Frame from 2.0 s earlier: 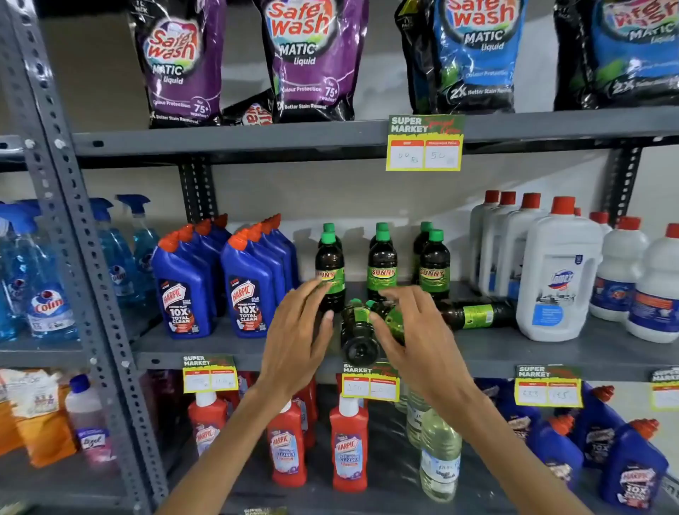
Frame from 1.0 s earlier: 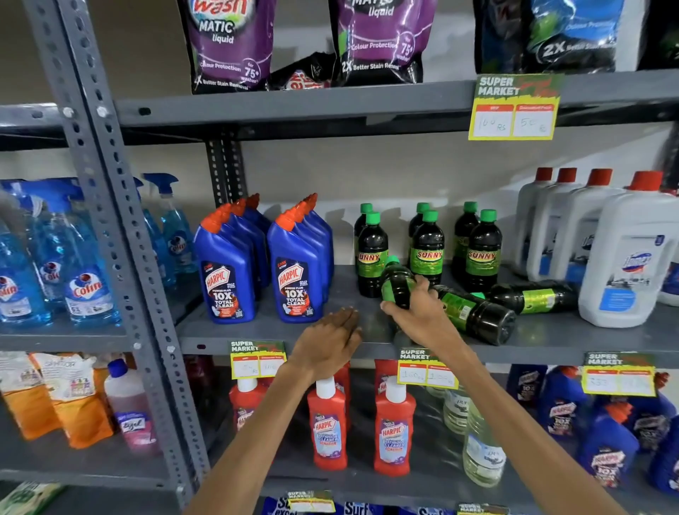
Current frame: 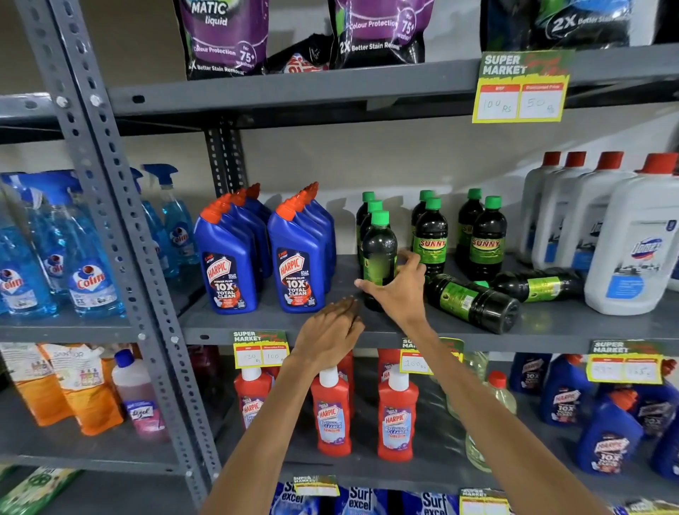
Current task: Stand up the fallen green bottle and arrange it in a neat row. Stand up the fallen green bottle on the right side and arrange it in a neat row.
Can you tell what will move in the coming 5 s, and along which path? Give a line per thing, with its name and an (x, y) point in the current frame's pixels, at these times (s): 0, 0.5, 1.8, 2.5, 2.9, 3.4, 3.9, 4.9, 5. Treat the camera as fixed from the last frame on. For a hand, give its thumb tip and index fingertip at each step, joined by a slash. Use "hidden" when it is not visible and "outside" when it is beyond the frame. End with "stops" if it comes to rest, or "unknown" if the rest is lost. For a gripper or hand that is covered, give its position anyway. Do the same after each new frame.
dark Sunny bottle with green cap: (470, 302) (470, 302) (470, 302) (462, 297) (458, 275) (449, 261) (447, 261) (439, 260) (439, 260)
right hand: (355, 283)/(399, 256) (357, 289)/(399, 267) (368, 292)/(386, 275) (448, 318)/(477, 281) (445, 286)/(467, 271) (444, 267)/(449, 253) (435, 240)/(454, 228) (475, 243)/(469, 224) (500, 263)/(482, 240)

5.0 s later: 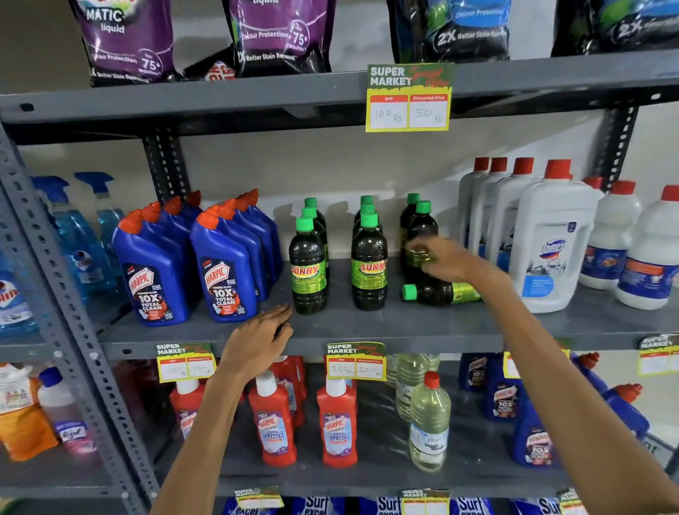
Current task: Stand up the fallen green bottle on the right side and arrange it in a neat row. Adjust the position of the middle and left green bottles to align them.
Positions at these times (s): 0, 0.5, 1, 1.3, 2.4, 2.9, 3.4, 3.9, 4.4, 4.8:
dark Sunny bottle with green cap: (451, 291) (456, 285) (438, 259) (434, 263) stops
left hand: (288, 322)/(291, 303) (290, 323)/(292, 304) (291, 322)/(294, 304) (291, 323)/(293, 303) (291, 323)/(293, 304) (303, 333)/(307, 309) (395, 297)/(359, 282) (396, 299)/(363, 287) stops
right hand: (425, 266)/(410, 244) (445, 306)/(424, 272) (437, 262)/(435, 231) (431, 265)/(435, 238) (421, 249)/(436, 231) (431, 305)/(465, 274) (410, 304)/(431, 283) (413, 302)/(438, 282) stops

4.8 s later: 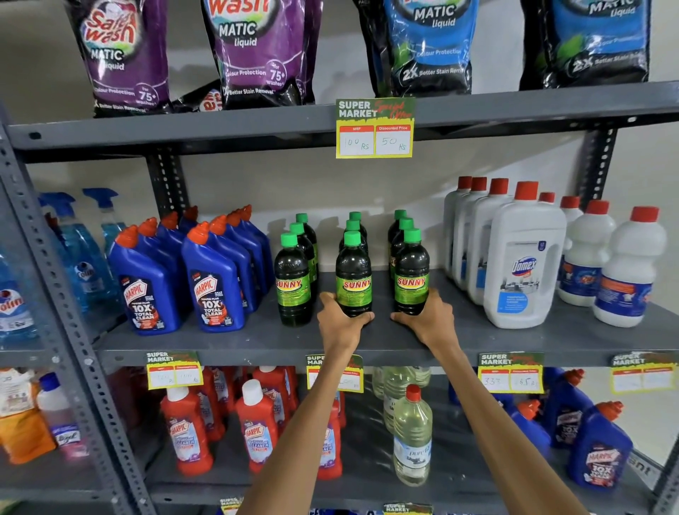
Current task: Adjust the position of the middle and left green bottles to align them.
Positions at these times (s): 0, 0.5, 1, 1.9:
left hand: (374, 315)/(342, 301) (311, 312)/(261, 292) (308, 316)/(283, 302) (308, 317)/(283, 305)
right hand: (391, 316)/(420, 298) (360, 322)/(386, 296) (333, 314)/(366, 301) (331, 315)/(363, 302)

